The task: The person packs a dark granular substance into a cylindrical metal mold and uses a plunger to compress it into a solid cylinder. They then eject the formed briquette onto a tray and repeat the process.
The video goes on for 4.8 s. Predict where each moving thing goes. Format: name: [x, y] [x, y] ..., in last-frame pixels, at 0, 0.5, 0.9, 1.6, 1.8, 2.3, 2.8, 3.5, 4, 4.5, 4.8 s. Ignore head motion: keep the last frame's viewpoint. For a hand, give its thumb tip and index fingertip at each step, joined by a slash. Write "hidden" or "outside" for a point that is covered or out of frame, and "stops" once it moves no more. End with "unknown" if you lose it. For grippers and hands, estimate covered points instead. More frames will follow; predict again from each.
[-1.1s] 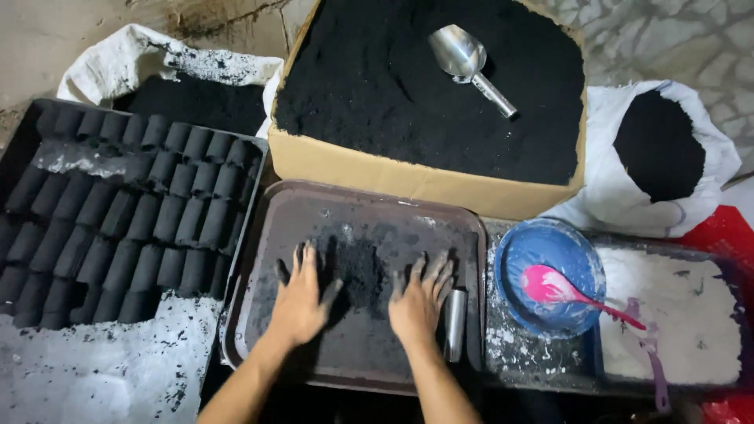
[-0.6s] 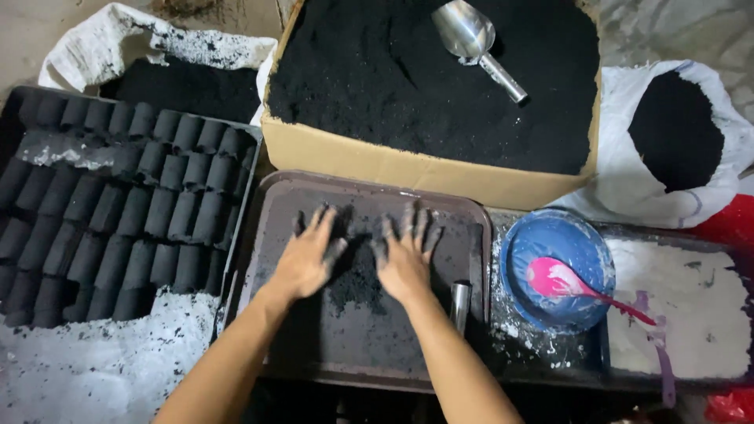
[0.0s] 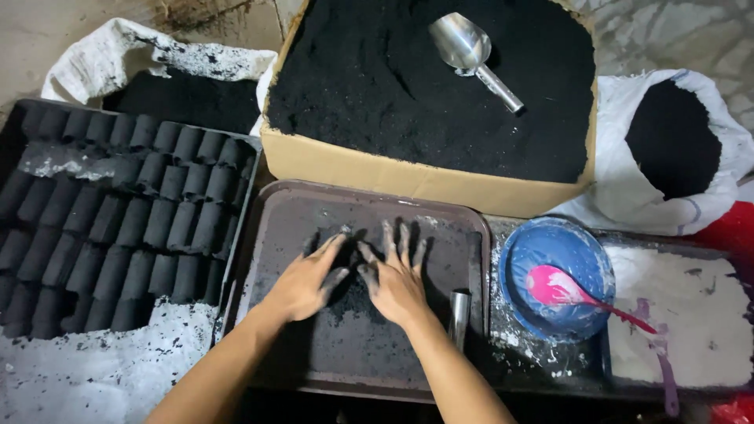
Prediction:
cylindrical metal tube mold: [458, 319] [458, 319] [457, 346] [419, 334] [405, 329] [374, 337] [336, 344] [318, 343] [288, 338] [259, 337] [265, 334]
long grey plunger rod: [475, 302] [475, 302] [475, 302] [475, 302] [475, 302] [475, 302] [475, 302] [475, 302] [482, 334] [477, 330] [468, 330]
left hand: [347, 267]/[343, 236] [329, 289]/[316, 253] [316, 321]/[298, 286] [401, 356]/[401, 305] [395, 356]/[399, 308] [374, 359]/[364, 315] [341, 364]/[330, 323] [321, 363]/[311, 323] [294, 355]/[273, 318] [273, 344]/[250, 319] [277, 341]/[252, 318]
right hand: [367, 271]/[364, 233] [382, 309]/[393, 283] [461, 316]/[460, 303] [423, 347]/[419, 340] [410, 372]/[422, 345] [428, 359]/[447, 331] [386, 365]/[420, 353] [383, 394]/[400, 359] [484, 421]/[460, 394] [474, 412]/[447, 395] [442, 398]/[416, 396]

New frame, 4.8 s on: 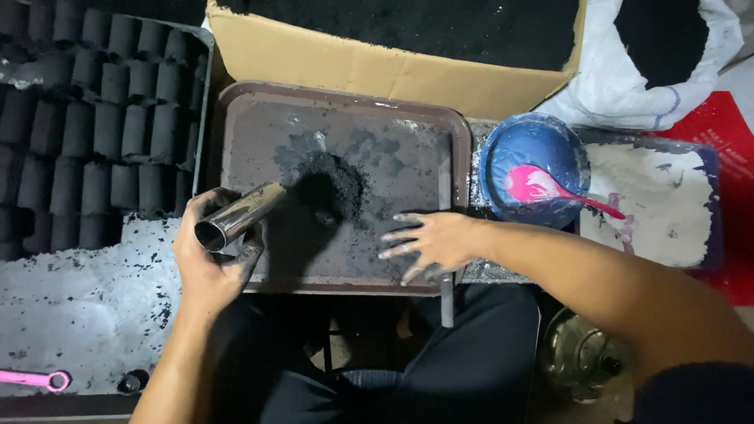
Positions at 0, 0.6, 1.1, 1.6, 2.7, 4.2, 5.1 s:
cylindrical metal tube mold: [240, 217] [234, 219] [238, 220] [235, 219] [253, 218] [270, 219] [248, 203]
left hand: [255, 226]/[225, 201] [251, 226]/[218, 201] [250, 231]/[219, 202] [246, 234]/[216, 202] [265, 225]/[234, 199] [284, 230]/[259, 205] [263, 216]/[238, 189]
right hand: [423, 285]/[399, 286] [398, 286]/[374, 282] [404, 269]/[383, 265] [367, 272]/[344, 268] [406, 253]/[443, 245] [400, 230]/[437, 216] [342, 216]/[386, 202]

